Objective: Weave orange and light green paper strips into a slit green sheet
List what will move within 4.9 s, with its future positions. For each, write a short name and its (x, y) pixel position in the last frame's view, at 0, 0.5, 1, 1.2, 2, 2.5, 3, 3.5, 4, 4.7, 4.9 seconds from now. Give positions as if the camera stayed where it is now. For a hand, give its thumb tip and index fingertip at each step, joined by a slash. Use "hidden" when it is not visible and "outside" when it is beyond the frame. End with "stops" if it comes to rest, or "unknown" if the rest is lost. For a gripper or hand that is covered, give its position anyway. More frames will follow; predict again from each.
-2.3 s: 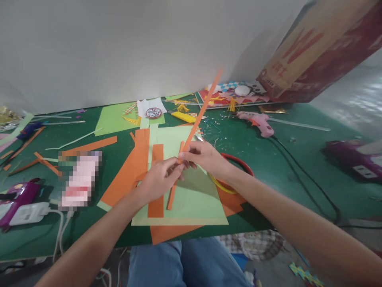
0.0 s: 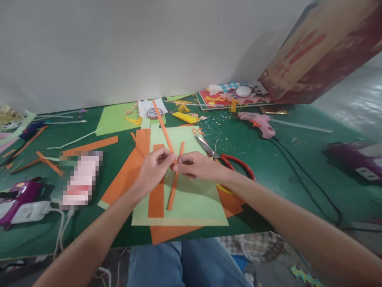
long narrow folded orange paper strip: (165, 132) (172, 127) (171, 130) (174, 127) (202, 116) (192, 128) (206, 124) (207, 123) (206, 125) (225, 138) (225, 142)
left hand: (177, 154)/(171, 164) (179, 155)/(173, 164) (178, 156)/(173, 164) (180, 156)/(175, 164) (182, 161)/(178, 169) (179, 160)/(178, 170) (178, 162)/(176, 171) (179, 163)/(176, 172) (179, 165)/(176, 172) (179, 162)/(178, 170) (176, 163)/(174, 170)
right hand: (171, 169)/(185, 174) (176, 165)/(180, 170) (176, 165)/(180, 171) (176, 165)/(181, 171) (183, 148)/(188, 153) (183, 163)/(186, 164) (183, 166)/(182, 168) (188, 162)/(186, 163) (195, 153)/(192, 151) (183, 161)/(188, 164) (183, 161)/(184, 162)

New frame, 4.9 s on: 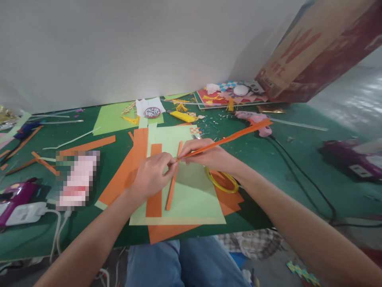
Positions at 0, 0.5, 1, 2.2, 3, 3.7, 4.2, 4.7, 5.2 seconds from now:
long narrow folded orange paper strip: (222, 141) (225, 142) (219, 135) (213, 126) (203, 123) (204, 123) (195, 134) (194, 140) (186, 149)
left hand: (173, 162)/(172, 169) (178, 158)/(177, 171) (177, 157)/(176, 170) (178, 155)/(172, 170) (178, 160)/(176, 174) stops
right hand: (180, 160)/(181, 161) (181, 160)/(183, 161) (179, 156)/(185, 160) (181, 158)/(179, 153) (181, 160)/(180, 162) (188, 155)/(188, 156) (186, 159)/(184, 160) (188, 153)/(188, 153) (183, 160)/(184, 160)

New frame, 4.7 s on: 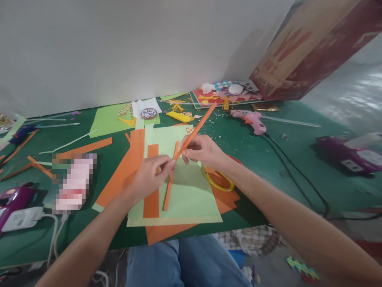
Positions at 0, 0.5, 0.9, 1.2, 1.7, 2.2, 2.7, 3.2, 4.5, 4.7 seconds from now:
long narrow folded orange paper strip: (189, 140) (181, 150) (177, 156) (176, 158) (173, 160) (171, 162) (170, 161) (171, 162) (157, 181) (156, 181)
right hand: (183, 154)/(183, 154) (178, 161)/(179, 161) (178, 161)/(178, 161) (180, 158)/(180, 158) (174, 160)/(176, 161) (171, 161)/(178, 165) (174, 160)/(175, 161) (183, 153)/(185, 154) (174, 159)/(178, 160) (173, 158)/(181, 162)

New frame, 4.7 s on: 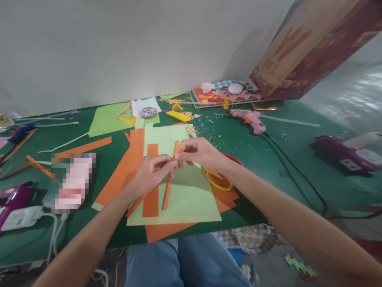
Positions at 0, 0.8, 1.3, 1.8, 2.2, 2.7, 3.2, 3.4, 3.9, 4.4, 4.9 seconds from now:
long narrow folded orange paper strip: (156, 180) (153, 181) (154, 183) (152, 181) (153, 182) (152, 186) (154, 186) (153, 187) (155, 177) (168, 186) (163, 181)
left hand: (177, 161)/(175, 174) (173, 159)/(171, 172) (175, 163)/(174, 178) (172, 160)/(172, 173) (117, 151)/(116, 147) (89, 164)/(66, 146) (95, 161)/(64, 144) (125, 160)/(117, 142) (168, 159)/(169, 170) (171, 170)/(175, 181) (172, 158)/(171, 171)
right hand: (173, 157)/(180, 161) (175, 155)/(179, 156) (177, 163)/(177, 165) (176, 147)/(178, 149) (170, 153)/(178, 159) (169, 155)/(177, 160) (169, 155)/(177, 160) (168, 156)/(176, 161) (169, 152)/(172, 156) (162, 160)/(172, 168) (164, 153)/(173, 161)

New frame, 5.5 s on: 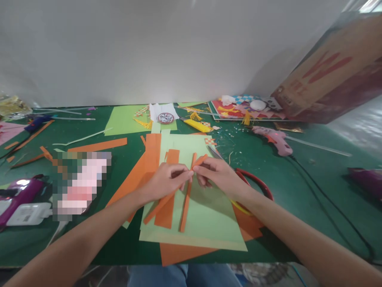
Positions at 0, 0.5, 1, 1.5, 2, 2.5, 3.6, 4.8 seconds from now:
long narrow folded orange paper strip: (175, 188) (201, 209) (191, 205) (189, 218) (184, 217) (190, 198) (207, 168) (202, 182)
left hand: (193, 170)/(189, 185) (199, 179)/(200, 193) (197, 180)/(195, 195) (202, 176)/(200, 189) (198, 178)/(198, 192) (198, 177)/(197, 190) (198, 176)/(196, 187) (175, 167)/(181, 154)
right hand: (190, 167)/(197, 176) (194, 171)/(202, 180) (205, 161)/(213, 166) (199, 172)/(209, 177) (198, 171)/(206, 175) (201, 167)/(210, 174) (210, 152)/(218, 162) (196, 170)/(207, 175)

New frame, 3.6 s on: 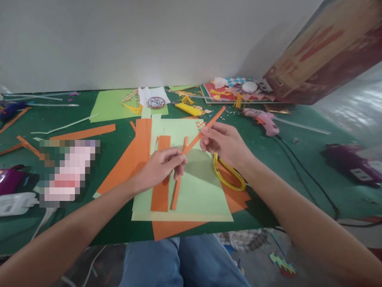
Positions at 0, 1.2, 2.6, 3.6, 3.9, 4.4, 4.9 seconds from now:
long narrow folded orange paper strip: (192, 144) (189, 162) (189, 167) stops
wide orange paper strip: (161, 182) (152, 179) (144, 178) (142, 178) (137, 186) stops
light green paper strip: hidden hidden hidden (208, 136) (181, 147) (169, 158) (183, 156)
left hand: (185, 156)/(184, 167) (163, 151)/(169, 138) (159, 148)/(166, 141) (165, 147)/(170, 145) (164, 137)/(170, 147) (166, 134)/(170, 147) (189, 164)/(177, 179)
right hand: (197, 131)/(205, 142) (184, 153)/(195, 157) (166, 188)/(162, 174) (212, 118)/(201, 122) (191, 139)/(179, 140) (180, 150)/(177, 149) (185, 140)/(195, 155)

